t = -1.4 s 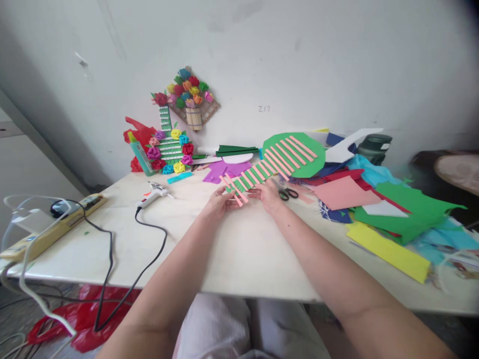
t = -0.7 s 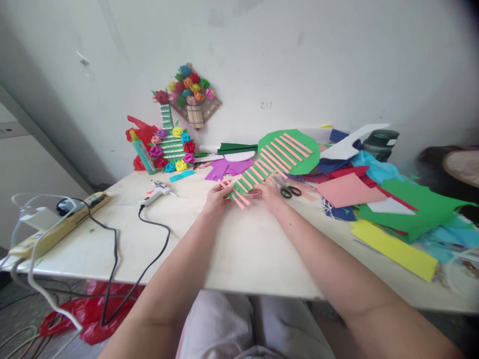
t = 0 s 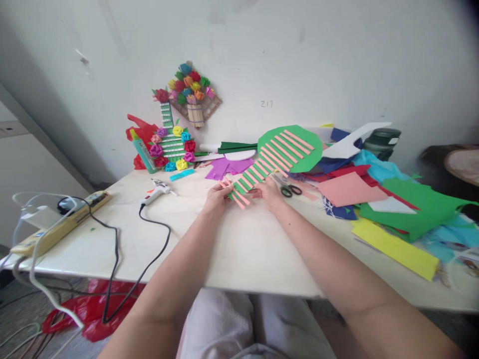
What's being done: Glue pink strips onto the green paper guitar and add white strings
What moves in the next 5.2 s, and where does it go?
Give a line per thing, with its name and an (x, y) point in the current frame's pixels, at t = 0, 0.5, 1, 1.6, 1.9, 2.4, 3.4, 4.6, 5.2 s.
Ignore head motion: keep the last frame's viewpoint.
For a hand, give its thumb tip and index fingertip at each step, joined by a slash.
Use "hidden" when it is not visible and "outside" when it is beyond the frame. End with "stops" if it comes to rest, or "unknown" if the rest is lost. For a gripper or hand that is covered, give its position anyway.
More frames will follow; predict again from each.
green paper guitar with pink strips: (270, 160) (271, 158) (264, 157) (259, 159) (256, 159) (252, 160) (237, 162) (230, 154) (231, 152)
left hand: (235, 186)/(232, 184) (234, 185)/(233, 182) (231, 182)/(240, 186) (228, 178)/(245, 187) (235, 187)/(244, 185) (236, 190)/(241, 190) (231, 194)/(233, 192) (233, 192)/(235, 186) (234, 192)/(235, 187)
right hand: (254, 185)/(257, 179) (255, 184)/(258, 178) (257, 185)/(256, 179) (255, 187)/(252, 181) (254, 187)/(252, 182) (253, 190)/(249, 184) (245, 192)/(245, 196) (247, 198)/(249, 200) (248, 198)/(248, 200)

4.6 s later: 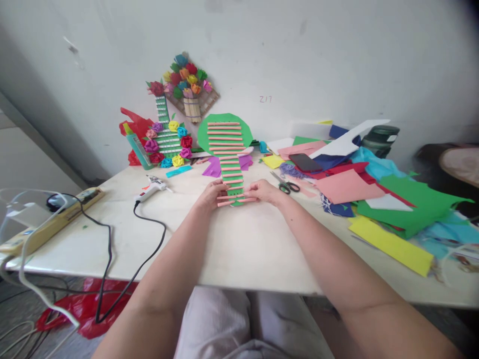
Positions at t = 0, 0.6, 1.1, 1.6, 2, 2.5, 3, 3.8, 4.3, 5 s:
green paper guitar with pink strips: (228, 151) (228, 148) (227, 148) (226, 147) (225, 148) (226, 147) (224, 149) (220, 148) stops
right hand: (244, 195)/(246, 197) (246, 195)/(245, 197) (250, 189)/(247, 191) (245, 194)/(248, 197) (247, 194)/(247, 197) (247, 193)/(246, 195) (248, 192)/(247, 195) (248, 189)/(246, 192) (248, 189)/(246, 193) (246, 185)/(242, 188)

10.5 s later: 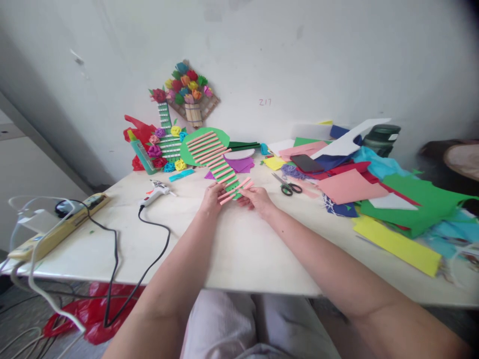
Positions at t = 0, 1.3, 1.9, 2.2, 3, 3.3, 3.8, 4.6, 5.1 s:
green paper guitar with pink strips: (214, 159) (219, 157) (215, 155) (209, 152) (224, 150) (222, 151) (220, 153) (226, 151) (226, 151)
right hand: (239, 189)/(239, 196) (243, 189)/(243, 193) (245, 183)/(244, 194) (259, 175)/(259, 183) (246, 188)/(245, 189) (263, 178)/(260, 179) (262, 165)/(265, 169) (251, 186)/(249, 187) (254, 184)/(253, 186)

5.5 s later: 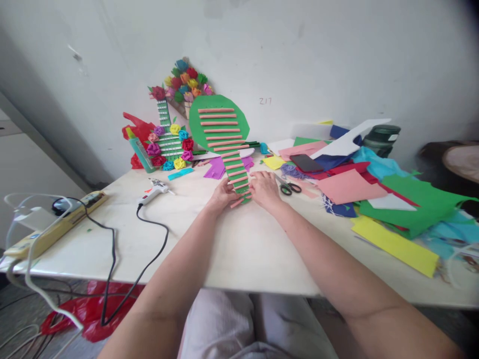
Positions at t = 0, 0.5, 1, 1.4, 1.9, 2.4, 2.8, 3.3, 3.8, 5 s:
green paper guitar with pink strips: (228, 146) (225, 150) (225, 153) (224, 156) (217, 155) (217, 155) (214, 157) (211, 158) (212, 158) (251, 160)
left hand: (242, 196)/(240, 178) (242, 195)/(240, 178) (241, 195)/(239, 178) (239, 194)/(237, 178) (236, 192)/(233, 177) (236, 192)/(233, 178) (234, 191)/(231, 178) (233, 189)/(228, 178) (233, 189)/(230, 178) (246, 210)/(254, 191)
right hand: (251, 189)/(249, 189) (254, 183)/(251, 184) (256, 174)/(258, 177) (280, 166)/(282, 163) (252, 186)/(250, 184) (248, 189)/(244, 188) (257, 179)/(254, 181) (257, 184)/(255, 184) (244, 192)/(246, 194) (255, 176)/(257, 184)

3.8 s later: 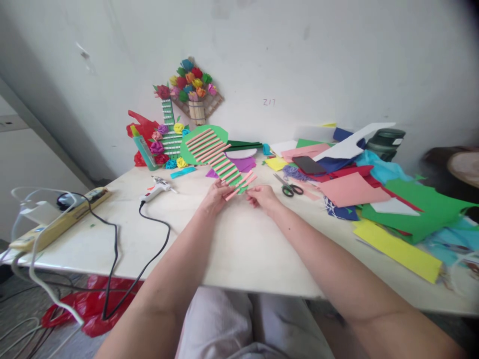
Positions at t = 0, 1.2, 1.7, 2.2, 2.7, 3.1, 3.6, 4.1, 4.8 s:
green paper guitar with pink strips: (215, 158) (254, 160) (252, 164) (251, 168) (247, 179) (254, 169) (254, 168) (261, 163) (267, 161)
left hand: (235, 189)/(232, 177) (248, 210)/(256, 191) (222, 176)/(222, 177) (219, 175)/(218, 180) (209, 172)/(211, 176) (206, 174)/(204, 183) (232, 183)/(226, 188) (240, 201)/(243, 196) (236, 190)/(240, 192)
right hand: (246, 192)/(248, 194) (257, 176)/(259, 184) unknown

